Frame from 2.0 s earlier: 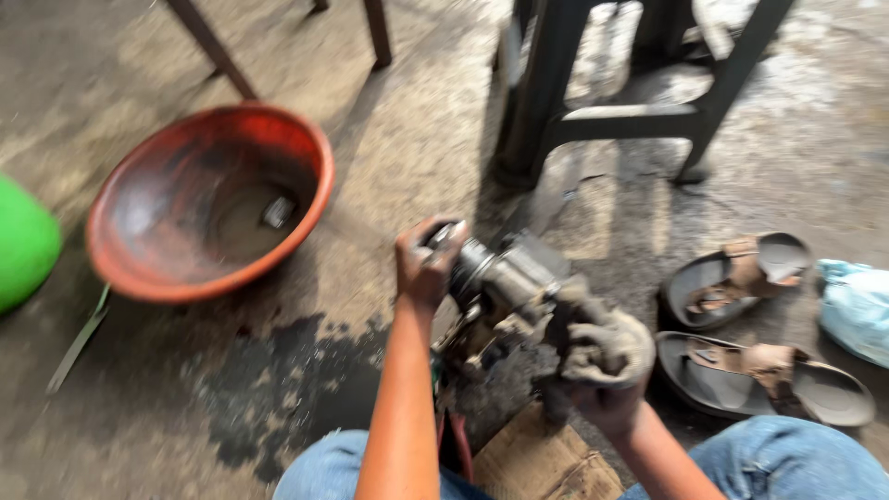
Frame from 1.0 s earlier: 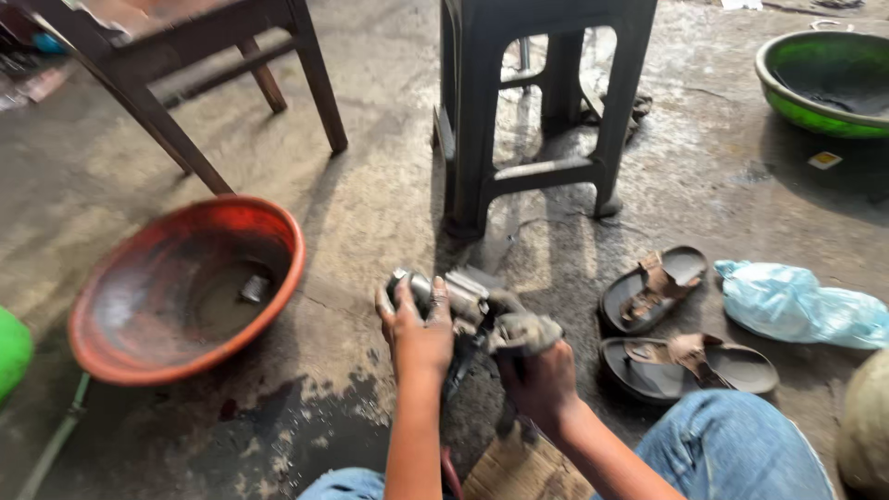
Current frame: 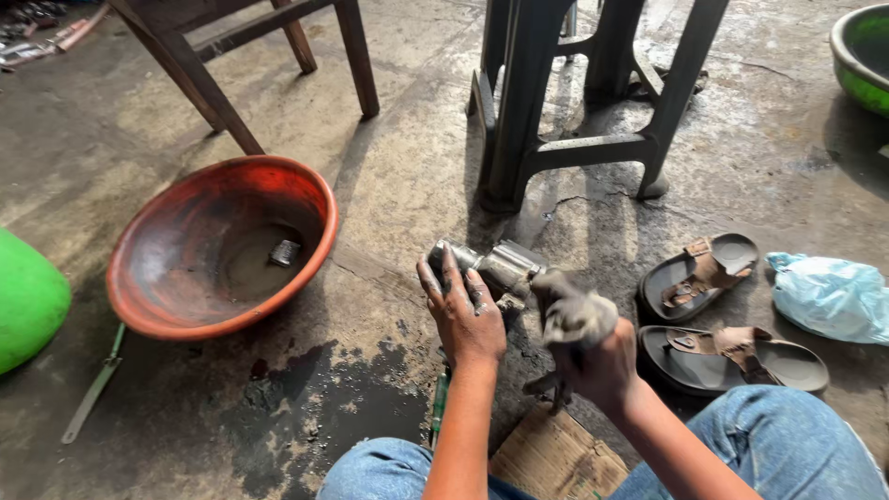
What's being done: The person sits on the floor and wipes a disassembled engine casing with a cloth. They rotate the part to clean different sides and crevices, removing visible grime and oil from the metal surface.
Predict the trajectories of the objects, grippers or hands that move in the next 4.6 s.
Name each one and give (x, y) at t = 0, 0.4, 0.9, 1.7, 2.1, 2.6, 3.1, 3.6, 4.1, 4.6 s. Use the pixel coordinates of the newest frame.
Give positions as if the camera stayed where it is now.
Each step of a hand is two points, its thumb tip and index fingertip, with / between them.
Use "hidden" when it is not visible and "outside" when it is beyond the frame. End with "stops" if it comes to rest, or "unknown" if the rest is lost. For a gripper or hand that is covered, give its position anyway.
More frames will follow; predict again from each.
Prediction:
metal engine casing: (504, 272) (501, 293) (485, 301) (506, 297) (504, 293) (505, 310) (499, 316) (534, 311) (543, 256) (536, 252)
dirty grey cloth: (572, 319) (592, 329) (540, 323) (538, 338) (534, 337) (554, 346) (562, 289) (605, 276) (568, 307) (585, 302)
left hand: (471, 272)/(444, 243) (455, 255)/(440, 250) (456, 252)/(434, 240) (473, 252)/(449, 247) (472, 252)/(454, 251) (475, 252)/(457, 255) (443, 248)/(426, 258) (498, 246)/(465, 238) (524, 259)/(482, 220) (531, 270)/(481, 228)
right hand: (554, 331)/(556, 316) (562, 351)/(565, 340) (519, 363)/(548, 364) (531, 386)/(553, 381) (539, 389)/(556, 381) (544, 390)/(551, 371) (563, 311)/(553, 287) (607, 264)/(589, 258) (611, 263)/(595, 255) (628, 279)/(621, 281)

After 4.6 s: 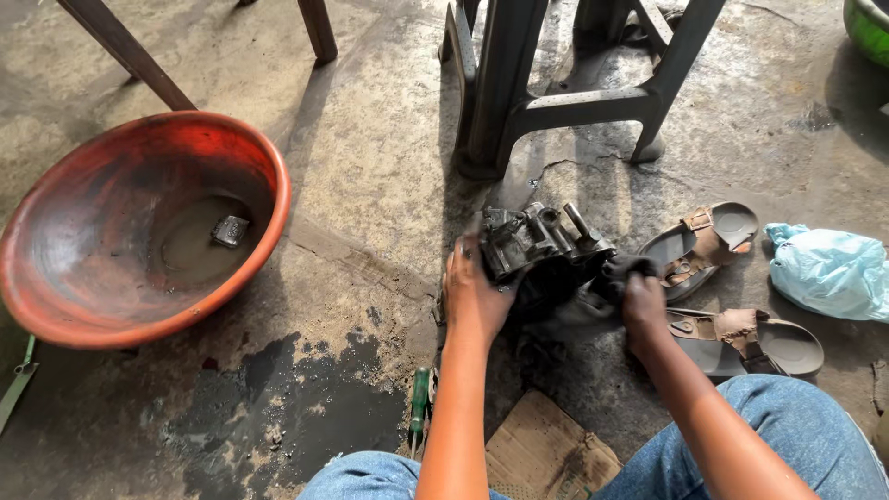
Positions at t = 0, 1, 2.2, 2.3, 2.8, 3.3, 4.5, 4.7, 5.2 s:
metal engine casing: (539, 250) (564, 275) (575, 259) (577, 257) (577, 258) (569, 264) (549, 275) (542, 284) (535, 281)
dirty grey cloth: (583, 294) (666, 298) (621, 306) (661, 330) (618, 298) (612, 301) (601, 323) (621, 329) (580, 309)
left hand: (533, 271)/(474, 221) (517, 295)/(488, 239) (513, 293)/(493, 243) (515, 294)/(497, 246) (510, 294)/(495, 246) (510, 295)/(492, 242) (513, 289)/(494, 245) (522, 280)/(500, 255) (499, 290)/(488, 249)
right hand: (631, 271)/(622, 272) (637, 275)/(631, 256) (647, 289)/(627, 289) (705, 289)/(671, 279) (654, 292)/(634, 282) (636, 310)/(623, 291) (628, 304)/(608, 274) (618, 281)/(599, 245) (589, 318)/(577, 289)

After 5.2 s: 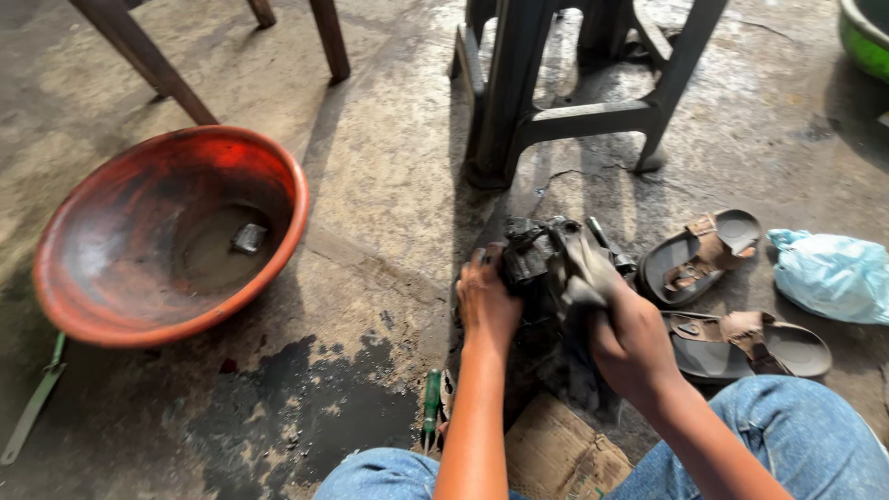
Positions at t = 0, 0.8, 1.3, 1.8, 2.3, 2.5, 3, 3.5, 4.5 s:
metal engine casing: (542, 264) (571, 269) (515, 308) (515, 308) (515, 308) (515, 308) (515, 308) (515, 308) (543, 275)
dirty grey cloth: (583, 299) (541, 277) (581, 336) (527, 279) (649, 222) (694, 223) (610, 254) (677, 252) (586, 258)
left hand: (504, 286)/(494, 247) (512, 288)/(505, 252) (479, 296)/(426, 224) (362, 265)/(434, 185) (537, 280)/(572, 210) (472, 270)/(546, 206) (515, 269)/(576, 222) (442, 243)/(488, 203) (518, 254)/(501, 235)
right hand: (592, 307)/(581, 280) (527, 315)/(540, 301) (633, 329)/(598, 305) (540, 315)/(538, 282) (667, 209)/(666, 184) (745, 176)/(703, 160) (605, 250)/(604, 230) (762, 229)/(695, 197) (562, 241)/(559, 239)

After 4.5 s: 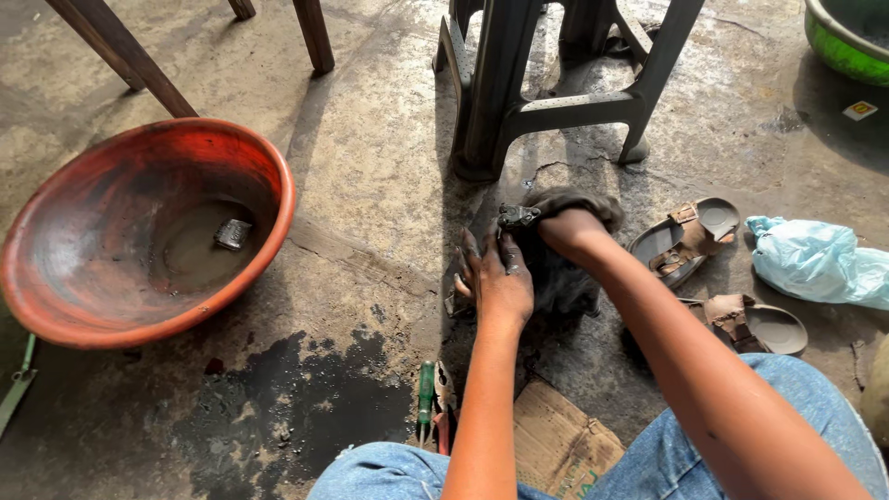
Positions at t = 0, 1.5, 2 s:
dirty grey cloth: (572, 243) (562, 276) (564, 271)

